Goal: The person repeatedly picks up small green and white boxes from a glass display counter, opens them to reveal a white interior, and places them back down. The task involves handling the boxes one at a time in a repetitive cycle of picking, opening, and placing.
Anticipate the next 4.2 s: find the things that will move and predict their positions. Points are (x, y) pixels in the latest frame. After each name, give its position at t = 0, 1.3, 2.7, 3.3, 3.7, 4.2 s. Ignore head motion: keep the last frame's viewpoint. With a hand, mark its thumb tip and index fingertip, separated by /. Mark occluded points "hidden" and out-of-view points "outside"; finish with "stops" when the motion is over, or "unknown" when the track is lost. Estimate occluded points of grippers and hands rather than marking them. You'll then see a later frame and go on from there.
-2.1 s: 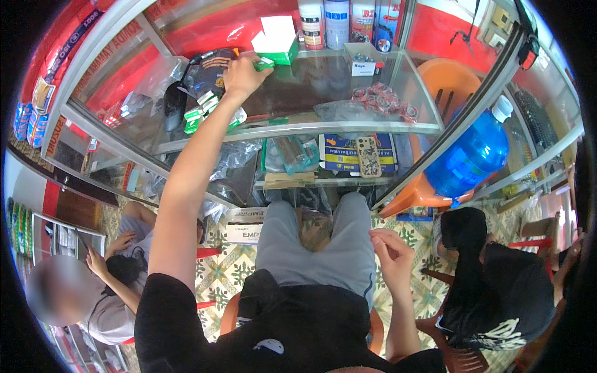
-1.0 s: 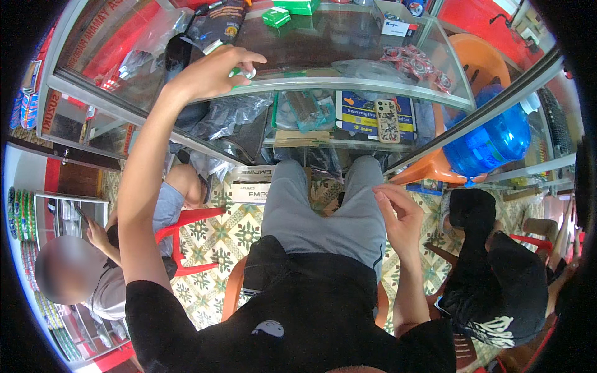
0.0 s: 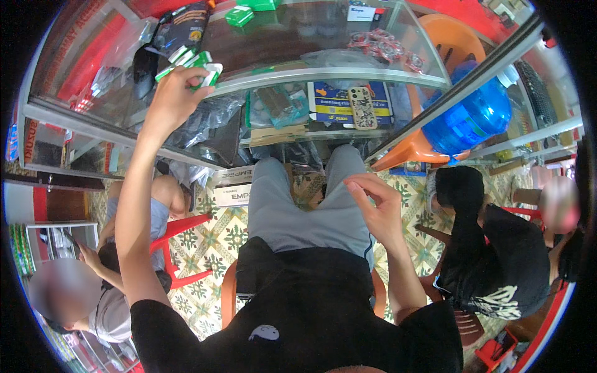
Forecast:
small green and white box: (208, 76) (303, 177) (307, 184) (306, 189) (311, 189) (310, 194)
small part in red and clear plastic wrap: (413, 62) (386, 106) (293, 181) (302, 184) (307, 186) hidden
left hand: (207, 91)/(206, 70) (297, 196)/(292, 164) (305, 203)/(283, 170) (305, 200)/(298, 182) (308, 201)/(300, 186) (305, 202)/(303, 182)
right hand: (352, 186)/(347, 182) (394, 99)/(388, 86) (315, 195)/(305, 179) (321, 193)/(314, 180) (326, 183)/(321, 164) (323, 190)/(311, 181)

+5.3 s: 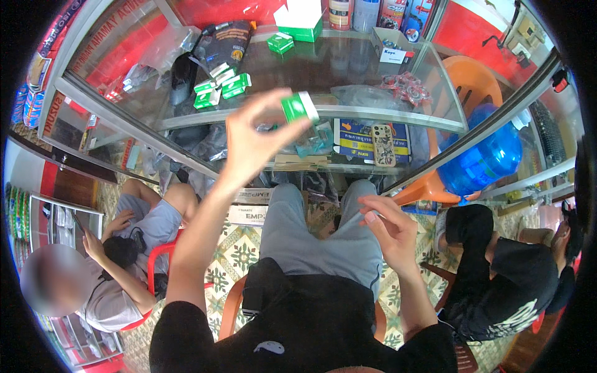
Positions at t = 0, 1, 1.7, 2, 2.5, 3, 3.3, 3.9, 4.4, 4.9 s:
small green and white box: (298, 108) (277, 32) (275, 37) stops
small green and white box: (236, 85) (236, 85) (236, 85) (235, 84) (256, 79) (309, 184) (299, 196) (309, 204) (318, 211) (313, 207)
small part in red and clear plastic wrap: hidden hidden hidden hidden hidden (421, 96) (419, 90) (334, 192) (325, 196) (322, 196)
left hand: (301, 124)/(292, 97) (280, 42)/(269, 33) (264, 58)/(259, 39) (232, 96)/(248, 71) (252, 91)/(261, 64) (294, 177)/(313, 157) (306, 200)/(296, 162) (325, 208)/(324, 181) (326, 218)/(316, 197) (323, 216)/(308, 189)
right hand: (366, 217)/(360, 203) (378, 223)/(372, 218) (380, 225)/(375, 220) (372, 223)/(367, 218) (379, 215)/(375, 210) (417, 95)/(424, 86) (412, 91)/(416, 82) (329, 204)/(332, 181) (337, 202)/(327, 189) (333, 203)/(324, 192)

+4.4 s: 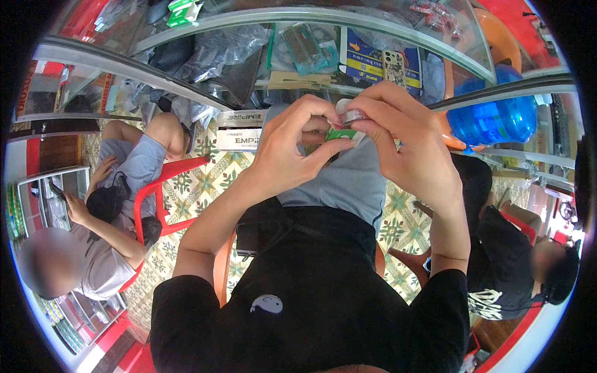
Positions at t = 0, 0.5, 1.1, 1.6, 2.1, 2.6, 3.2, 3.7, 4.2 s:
small green and white box: (343, 133) (340, 129) (338, 132) (341, 134) (339, 137) (343, 155) (345, 165) (348, 171) (343, 147)
small part in red and clear plastic wrap: (350, 117) (345, 116) (339, 126) hidden hidden hidden hidden hidden hidden
left hand: (344, 143)/(336, 117) (342, 141)/(326, 106) (337, 143)/(332, 118) (341, 148)/(337, 128) (343, 149)/(336, 123) (335, 148)/(341, 137) (336, 157)/(342, 144) (338, 175)/(343, 161) (337, 157)/(342, 124)
right hand: (364, 125)/(356, 108) (359, 126)/(350, 111) (355, 141)/(354, 122) (360, 143)/(358, 129) (358, 138)/(352, 125) (356, 149)/(350, 139) (355, 158)/(351, 148) (352, 173)/(350, 161) (361, 160)/(360, 138)

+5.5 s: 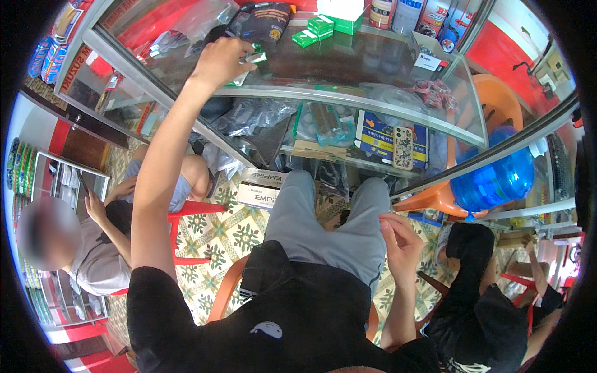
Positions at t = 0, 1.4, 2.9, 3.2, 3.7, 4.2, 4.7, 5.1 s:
small green and white box: hidden (370, 177) (347, 189) (345, 195) (348, 192) (346, 186) (346, 193) (350, 195)
small part in red and clear plastic wrap: hidden hidden (450, 103) (451, 98) (457, 102) (435, 114) (353, 181) (352, 182)
left hand: (252, 64)/(249, 50) (364, 197)/(351, 151) (335, 202)/(349, 175) (335, 204)/(349, 180) (337, 201)/(349, 182) (338, 196)/(340, 177) (339, 199)/(341, 177) (341, 202)/(350, 173)
right hand: (384, 225)/(382, 220) (357, 199)/(383, 166) (451, 112)/(456, 112) (446, 98)/(457, 103) (450, 101)/(460, 97) (429, 130)/(429, 118) (373, 188)/(363, 174) (385, 194)/(364, 169)

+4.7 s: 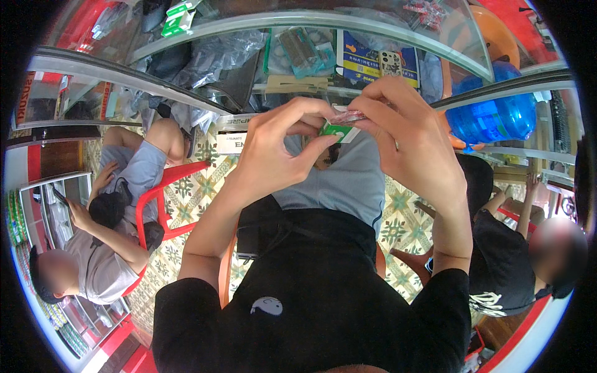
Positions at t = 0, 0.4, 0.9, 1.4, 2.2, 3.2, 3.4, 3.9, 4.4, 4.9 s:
small green and white box: (340, 131) (345, 134) (345, 137) (344, 142) (343, 145) (336, 136) (337, 137) (341, 145) stops
small part in red and clear plastic wrap: (347, 117) (346, 117) (347, 120) (344, 122) (345, 128) (334, 127) (337, 130) (344, 137) hidden hidden
left hand: (331, 139)/(330, 112) (334, 143)/(341, 106) (335, 146)/(347, 110) (331, 150)/(340, 110) (329, 152)/(332, 114) (324, 152)/(317, 107) (325, 155)/(315, 112) (330, 154)/(331, 129) (332, 154)/(335, 137) (331, 155)/(328, 132)
right hand: (373, 123)/(360, 106) (388, 129)/(361, 101) (386, 127)/(369, 102) (368, 127)/(358, 107) (364, 136)/(359, 119) (354, 150)/(349, 130) (350, 155)/(346, 132) (354, 153)/(354, 123) (354, 154)/(350, 135) (356, 143)/(345, 130)

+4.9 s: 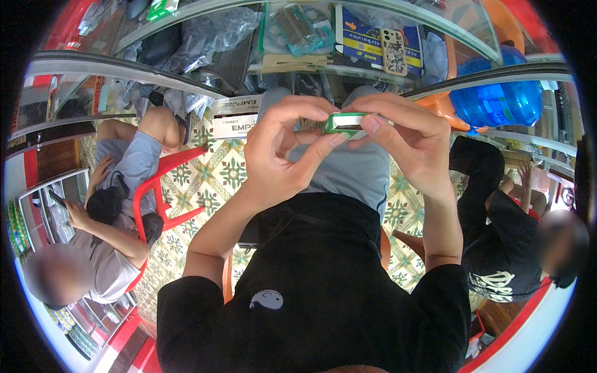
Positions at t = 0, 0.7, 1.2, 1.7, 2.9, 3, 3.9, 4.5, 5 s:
small green and white box: (346, 125) (343, 144) (346, 146) (354, 132) outside outside outside stops
left hand: (336, 137)/(332, 112) (334, 144)/(335, 130) (336, 165)/(346, 123) (350, 157)/(355, 103) outside outside outside outside outside
right hand: (363, 123)/(351, 109) (352, 145)/(348, 130) (350, 160)/(347, 125) (351, 168)/(360, 112) (385, 148)/(381, 143) (384, 148)/(380, 143) (378, 138)/(375, 135) (384, 127)/(381, 123) (379, 132)/(376, 130)

